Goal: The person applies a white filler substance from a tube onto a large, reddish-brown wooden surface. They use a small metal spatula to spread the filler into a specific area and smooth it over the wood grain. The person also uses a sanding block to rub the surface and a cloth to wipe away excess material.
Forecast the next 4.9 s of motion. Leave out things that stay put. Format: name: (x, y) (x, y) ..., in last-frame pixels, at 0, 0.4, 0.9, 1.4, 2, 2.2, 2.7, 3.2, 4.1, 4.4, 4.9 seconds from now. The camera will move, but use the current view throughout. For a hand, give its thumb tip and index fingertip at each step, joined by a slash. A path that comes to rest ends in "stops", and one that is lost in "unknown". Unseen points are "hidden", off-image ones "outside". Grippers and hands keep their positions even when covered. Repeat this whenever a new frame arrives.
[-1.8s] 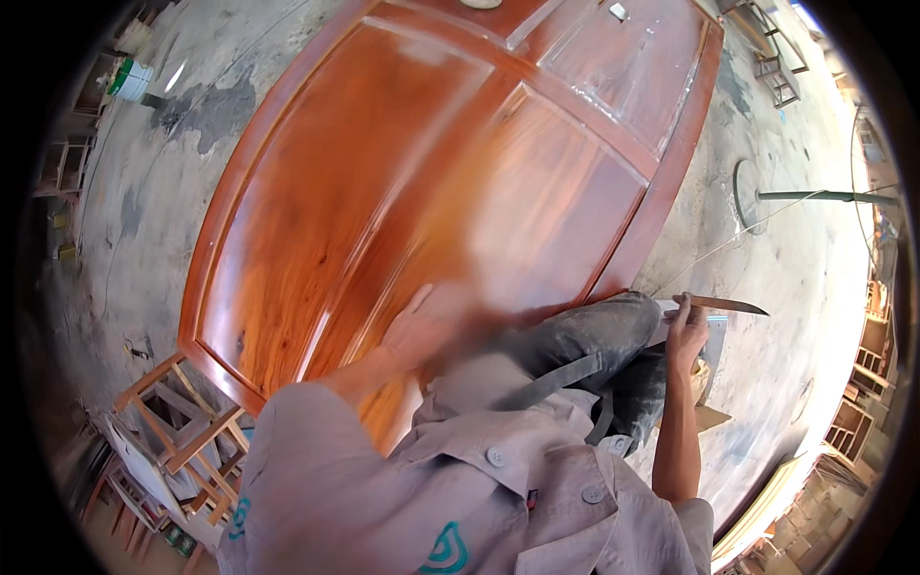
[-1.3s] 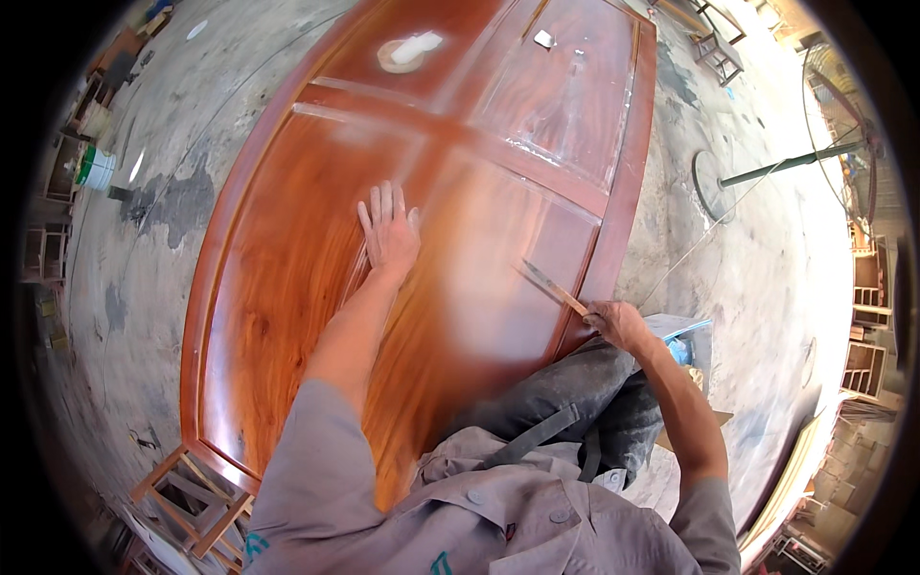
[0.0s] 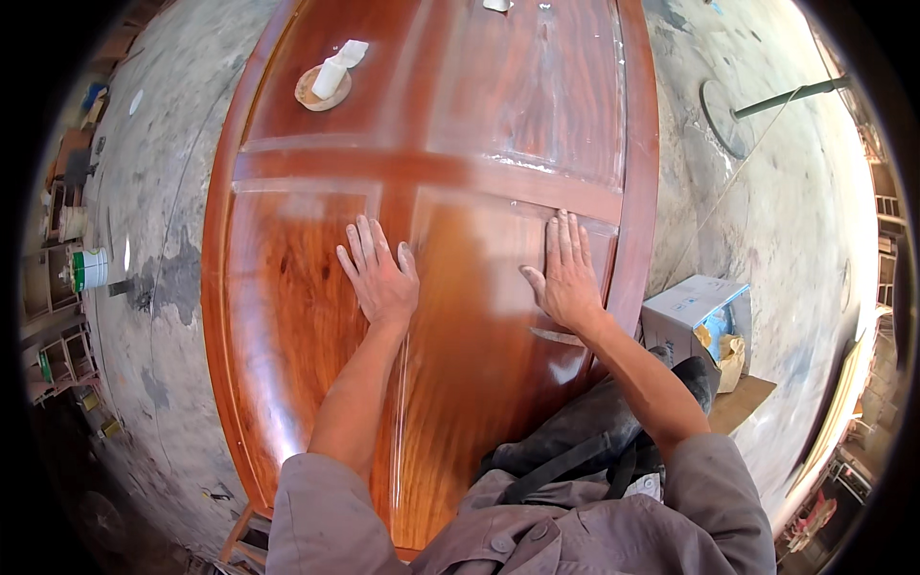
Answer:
small white squeeze bottle: (329, 79) (329, 79) (329, 79) (362, 89) (630, 205) (631, 211) (631, 204) (540, 329) (518, 358) (517, 358) (518, 342)
round dish of tan filler: (322, 89) (322, 89) (322, 89) (354, 98) (621, 210) stops
left hand: (399, 251)/(369, 225) (400, 269)/(366, 235) (416, 268)/(377, 228) (411, 269)/(372, 231) (397, 242)/(364, 213) stops
right hand: (524, 268)/(553, 220) (573, 98)/(568, 84) (368, 76)/(389, 73) (385, 96)/(397, 90) (638, 214)/(644, 212) (639, 220)/(646, 215) (628, 204)/(653, 193) (541, 331)/(542, 308) (518, 354)/(525, 343) (516, 353)/(524, 343) (516, 336)/(523, 327)

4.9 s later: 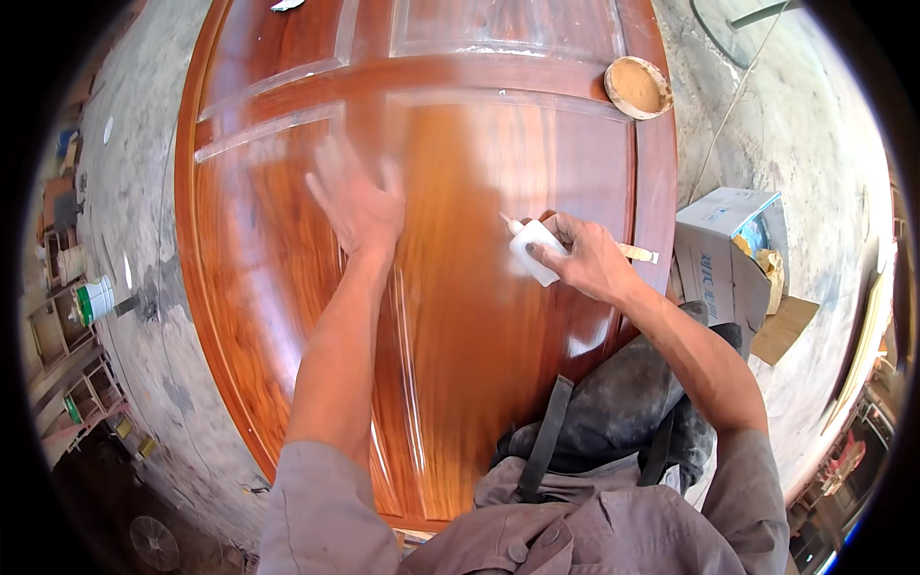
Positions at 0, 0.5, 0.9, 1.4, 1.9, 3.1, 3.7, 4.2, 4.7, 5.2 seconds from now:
small white squeeze bottle: (538, 250) (536, 215) (533, 184) (528, 149) (530, 171) (537, 177) (541, 144) (550, 170) (551, 168) (559, 163)
right hand: (535, 248)/(543, 238) (531, 213)/(541, 209) (527, 181)/(538, 180) (520, 143)/(530, 148) (527, 168)/(535, 170) (532, 174)/(541, 178) (531, 137)/(542, 145) (544, 163)/(553, 168) (543, 163)/(551, 168) (552, 160)/(558, 166)

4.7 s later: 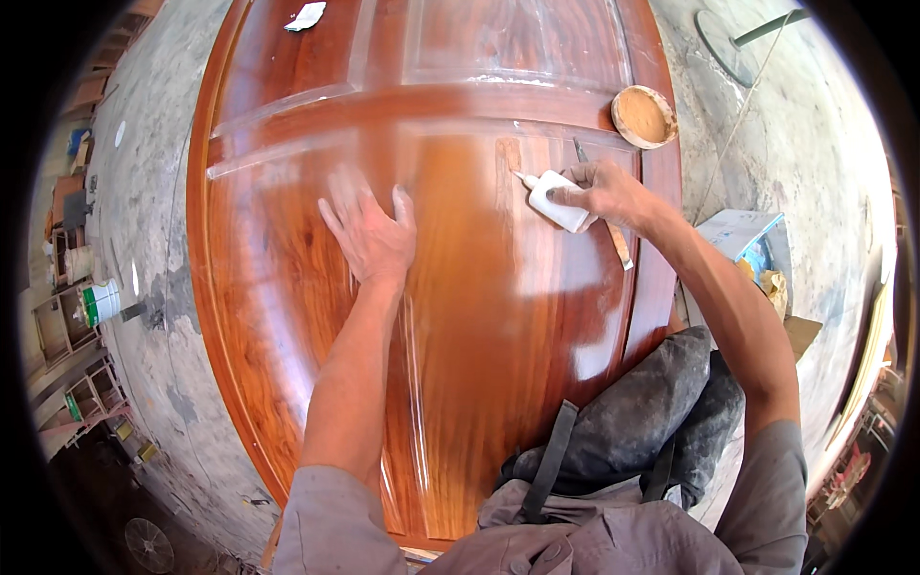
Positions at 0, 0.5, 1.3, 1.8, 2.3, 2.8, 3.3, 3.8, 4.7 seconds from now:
small white squeeze bottle: (559, 200) (567, 196) (572, 234) (566, 250) (559, 281) (544, 272) (545, 297) (540, 346) (545, 255)
right hand: (551, 194)/(559, 199) (560, 192)/(566, 197) (565, 235)/(570, 235) (561, 250)/(563, 243) (552, 280)/(552, 277) (538, 272)/(545, 267) (538, 296)/(547, 290) (536, 349)/(545, 338) (539, 247)/(547, 245)

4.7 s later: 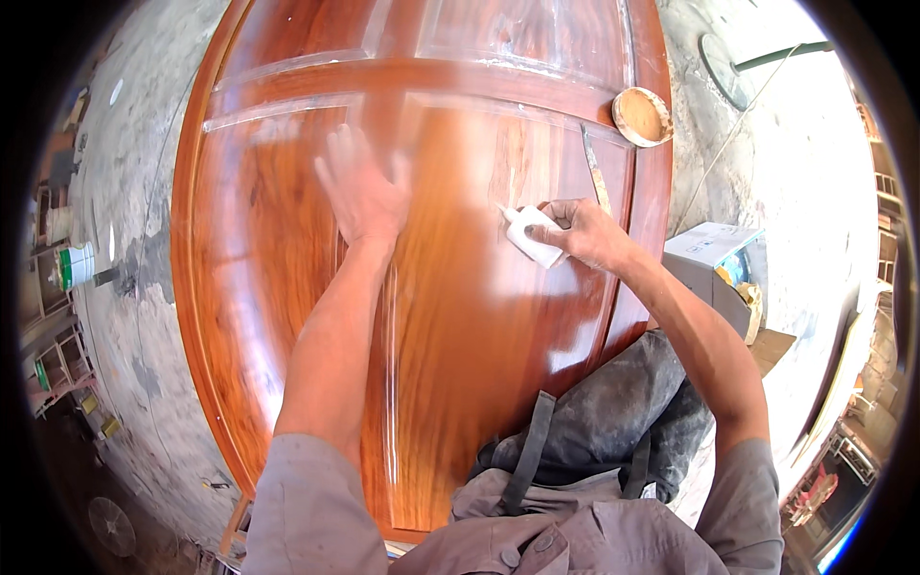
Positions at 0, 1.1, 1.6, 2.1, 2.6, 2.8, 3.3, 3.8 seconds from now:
small white squeeze bottle: (535, 236) (545, 158) (549, 158) (547, 216) (551, 233) (544, 234) (521, 232) (527, 186)
right hand: (530, 226)/(537, 227) (539, 148)/(543, 158) (542, 149)/(546, 159) (540, 210)/(545, 214) (546, 230)/(548, 231) (541, 234)/(541, 233) (523, 235)/(523, 215) (528, 201)/(532, 179)

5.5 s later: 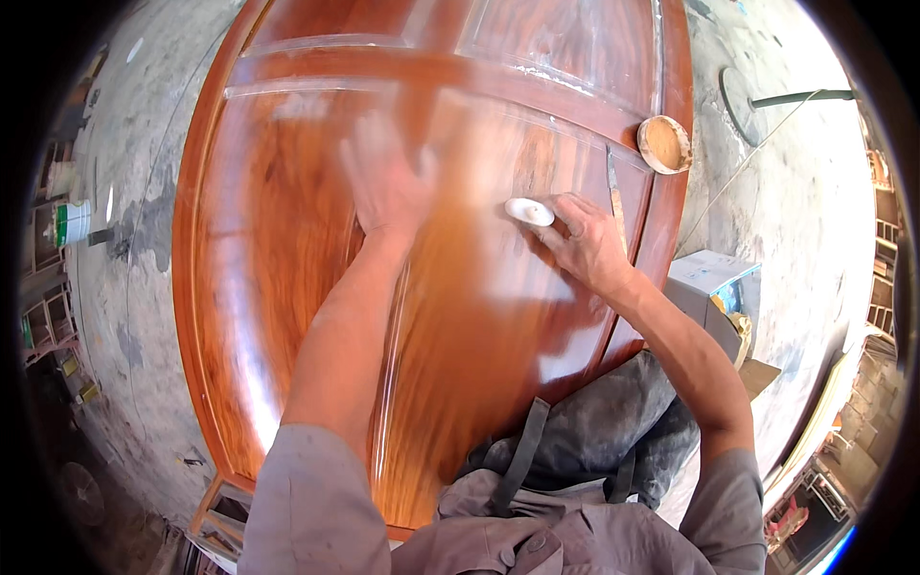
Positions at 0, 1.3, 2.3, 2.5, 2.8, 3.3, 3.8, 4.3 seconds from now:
small white squeeze bottle: (530, 211) (486, 382) (567, 346) (565, 345) (567, 331) (566, 345) (557, 381) (549, 411)
right hand: (534, 225)/(542, 210) (492, 391)/(494, 373) (571, 353)/(576, 339) (571, 348)/(573, 340) (570, 333)/(573, 328) (569, 349)/(572, 344) (561, 385)/(562, 377) (553, 415)/(556, 401)

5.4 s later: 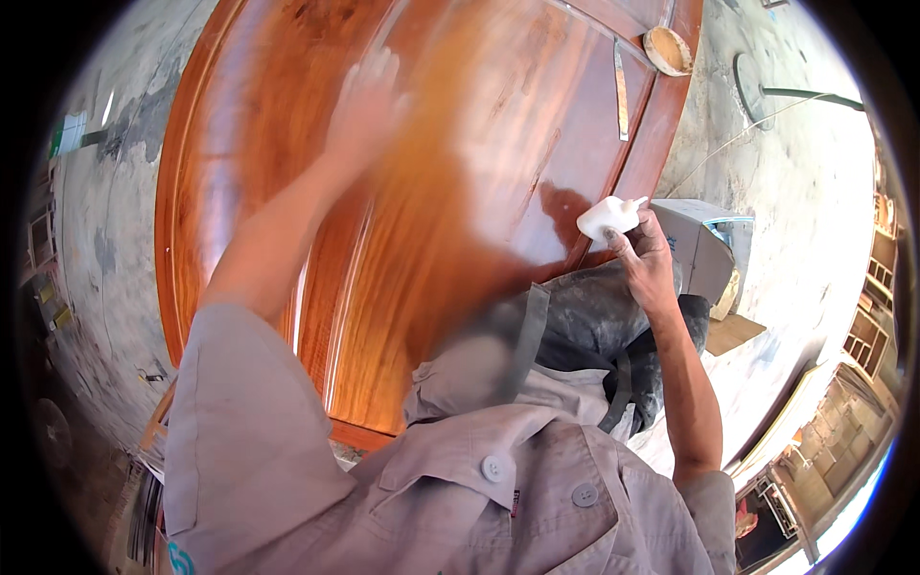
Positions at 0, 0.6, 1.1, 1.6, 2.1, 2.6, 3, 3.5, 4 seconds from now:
small white squeeze bottle: (607, 218) (580, 144) (556, 201) (566, 168) (561, 226) (579, 248) (574, 260) (592, 247) (593, 252)
left hand: (405, 93)/(393, 55) (372, 172)/(366, 128) (372, 167)/(366, 123) (380, 164)/(370, 122) (383, 158)/(371, 122) (390, 266)/(377, 226) (435, 371)/(446, 317) (412, 349)/(421, 309) (416, 311)/(422, 270)
right hand: (609, 232)/(614, 216) (582, 154)/(595, 137) (560, 210)/(570, 193) (573, 180)/(579, 164) (561, 243)/(574, 225) (577, 263)/(591, 249) (572, 276)/(584, 261) (587, 264)/(600, 252) (589, 267)/(605, 255)

